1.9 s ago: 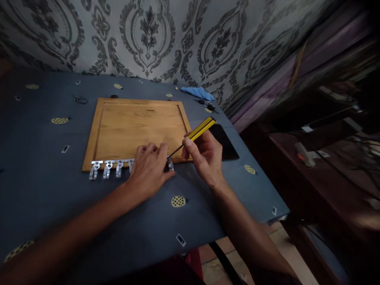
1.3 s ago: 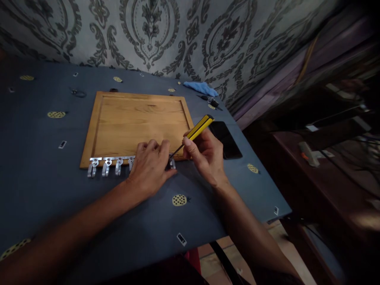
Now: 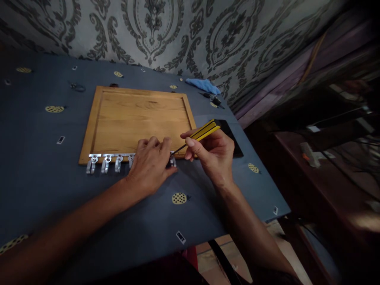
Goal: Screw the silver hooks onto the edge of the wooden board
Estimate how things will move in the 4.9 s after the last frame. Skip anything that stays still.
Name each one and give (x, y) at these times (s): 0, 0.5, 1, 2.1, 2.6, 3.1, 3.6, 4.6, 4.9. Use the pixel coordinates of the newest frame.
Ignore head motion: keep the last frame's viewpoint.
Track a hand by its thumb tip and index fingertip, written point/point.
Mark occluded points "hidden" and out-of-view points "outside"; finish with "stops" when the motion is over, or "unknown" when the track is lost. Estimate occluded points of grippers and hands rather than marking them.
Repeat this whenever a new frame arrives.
right hand: (183, 137)/(187, 136) (191, 135)/(192, 133) (194, 138)/(191, 135) (192, 138)/(189, 130) (191, 141)/(188, 131) (196, 137)/(197, 138) (189, 139)/(193, 140) (192, 135)/(195, 134) (187, 138)/(191, 139)

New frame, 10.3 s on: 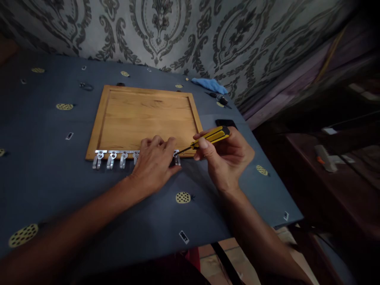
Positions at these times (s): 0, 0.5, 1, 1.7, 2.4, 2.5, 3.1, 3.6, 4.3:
yellow and black screwdriver: (204, 141) (205, 141) (200, 140) (202, 139) (207, 139) (214, 138) (204, 139) (202, 140) (212, 139)
right hand: (199, 138)/(203, 140) (197, 138)/(203, 140) (198, 138)/(196, 133) (200, 137)/(197, 129) (209, 134)/(209, 131) (214, 132)/(214, 131) (203, 134)/(206, 134) (197, 139)/(198, 132) (212, 131)/(217, 138)

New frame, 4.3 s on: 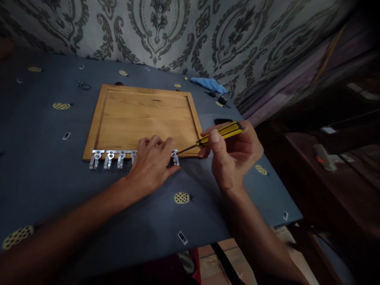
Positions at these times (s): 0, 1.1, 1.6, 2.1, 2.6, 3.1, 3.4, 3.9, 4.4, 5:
yellow and black screwdriver: (210, 139) (203, 140) (201, 138) (199, 141) (203, 139) (201, 140) (199, 138) (199, 143) (203, 141) (200, 142)
right hand: (211, 130)/(216, 138) (196, 137)/(195, 136) (196, 137)/(194, 129) (188, 143)/(195, 145) (201, 136)/(202, 137) (194, 139)/(196, 138) (195, 139)/(194, 129) (189, 145)/(197, 145) (199, 139)/(203, 138) (192, 141)/(196, 139)

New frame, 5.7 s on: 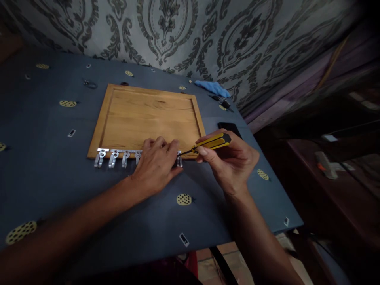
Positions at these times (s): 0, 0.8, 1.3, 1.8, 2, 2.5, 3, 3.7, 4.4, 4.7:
right hand: (192, 147)/(198, 147) (202, 141)/(203, 141) (198, 142)/(198, 141) (195, 146)/(197, 145) (192, 145)/(200, 147) (197, 141)/(202, 136) (201, 143)/(204, 145) (200, 146)/(200, 143) (199, 149)/(199, 139) (195, 149)/(200, 147)

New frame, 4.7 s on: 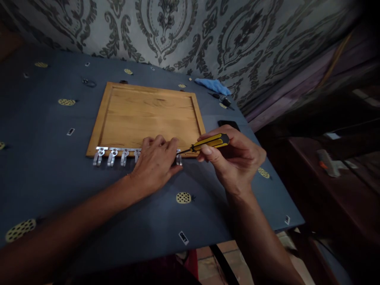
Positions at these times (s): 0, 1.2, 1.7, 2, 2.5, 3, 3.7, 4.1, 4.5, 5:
yellow and black screwdriver: (204, 144) (210, 142) (207, 142) (205, 143) (204, 143) (219, 140) (207, 141) (204, 143) (204, 145) (215, 141)
right hand: (194, 146)/(199, 145) (206, 138)/(207, 137) (202, 140)/(202, 140) (200, 142)/(200, 139) (195, 142)/(204, 146) (225, 132)/(224, 136) (204, 137)/(206, 139) (195, 146)/(193, 140) (191, 143)/(201, 149) (210, 137)/(211, 137)

